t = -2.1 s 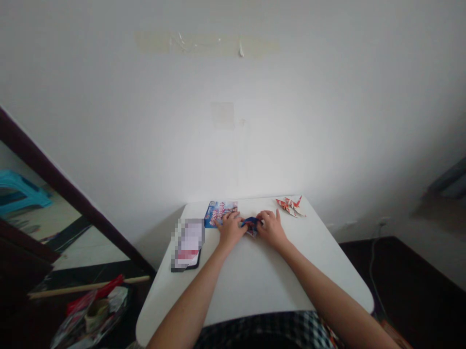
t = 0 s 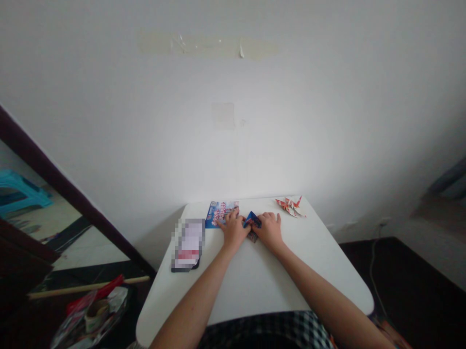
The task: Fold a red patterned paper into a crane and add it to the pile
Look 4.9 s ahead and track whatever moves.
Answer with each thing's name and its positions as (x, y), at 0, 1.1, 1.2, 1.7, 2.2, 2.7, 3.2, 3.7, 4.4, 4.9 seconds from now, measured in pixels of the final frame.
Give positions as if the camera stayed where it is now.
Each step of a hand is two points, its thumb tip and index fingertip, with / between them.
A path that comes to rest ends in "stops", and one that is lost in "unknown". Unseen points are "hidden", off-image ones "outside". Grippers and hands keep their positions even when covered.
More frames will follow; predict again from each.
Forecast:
left hand: (248, 225)/(246, 222) (246, 225)/(246, 222) (245, 225)/(246, 223) (247, 226)/(246, 223) (250, 232)/(246, 223) (253, 237)/(248, 224) stops

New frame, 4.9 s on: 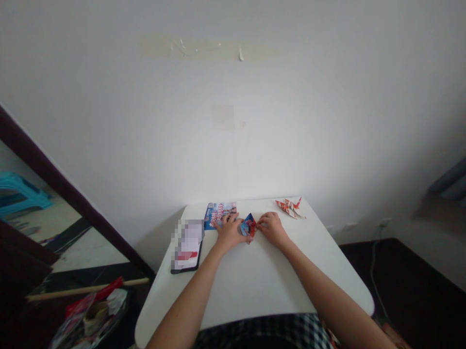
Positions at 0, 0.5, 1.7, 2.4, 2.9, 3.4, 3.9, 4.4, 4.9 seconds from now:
red and blue patterned origami paper: (249, 228) (250, 227) (250, 232) (248, 235) (248, 235) (248, 235) (248, 236) (249, 238) (244, 233)
left hand: (252, 240)/(246, 224) (253, 235)/(246, 227) (247, 225)/(247, 226) (249, 226)/(248, 225) (246, 221)/(247, 222) (246, 220)/(247, 220) (245, 222)/(246, 222) (247, 223)/(248, 224) (239, 216)/(241, 216)

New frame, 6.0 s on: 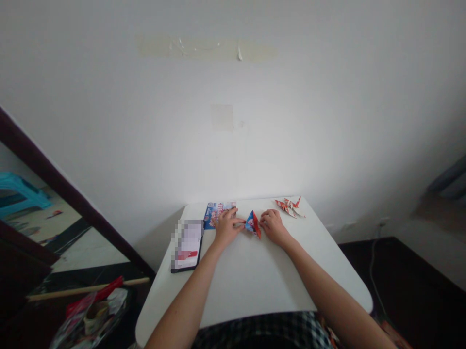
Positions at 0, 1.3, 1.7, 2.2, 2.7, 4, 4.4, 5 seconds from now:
right hand: (261, 223)/(259, 224) (258, 224)/(257, 225) (258, 225)/(256, 226) (251, 232)/(257, 226) (249, 232)/(257, 226) (255, 224)/(254, 218) stops

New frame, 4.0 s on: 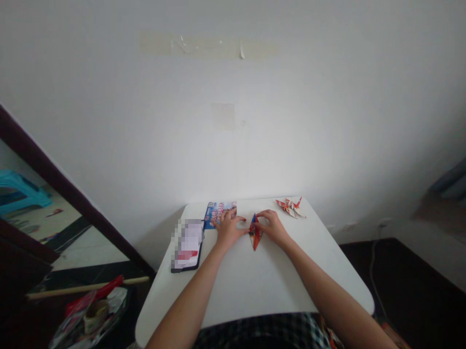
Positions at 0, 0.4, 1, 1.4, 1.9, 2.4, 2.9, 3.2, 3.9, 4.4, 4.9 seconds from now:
right hand: (256, 224)/(255, 218) (256, 221)/(254, 219) (258, 221)/(257, 222) (258, 223)/(256, 222) (256, 223)/(255, 223) (257, 225)/(256, 226) (257, 225)/(256, 226) stops

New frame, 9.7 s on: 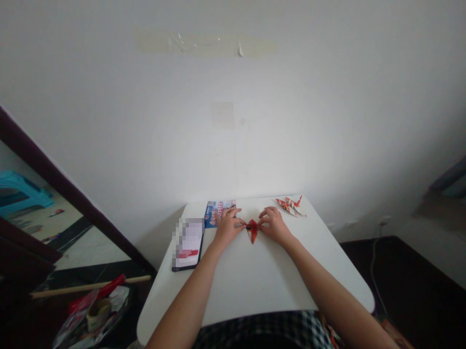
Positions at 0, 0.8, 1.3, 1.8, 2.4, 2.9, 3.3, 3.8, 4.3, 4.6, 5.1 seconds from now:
left hand: (244, 227)/(246, 226) (246, 229)/(248, 225) (249, 224)/(247, 226) (249, 223)/(247, 225) (246, 226)/(247, 225) (246, 224)/(247, 224) (248, 228)/(247, 224) (248, 225)/(247, 223) (252, 231)/(247, 223) (253, 235)/(247, 222) (247, 226)/(247, 222)

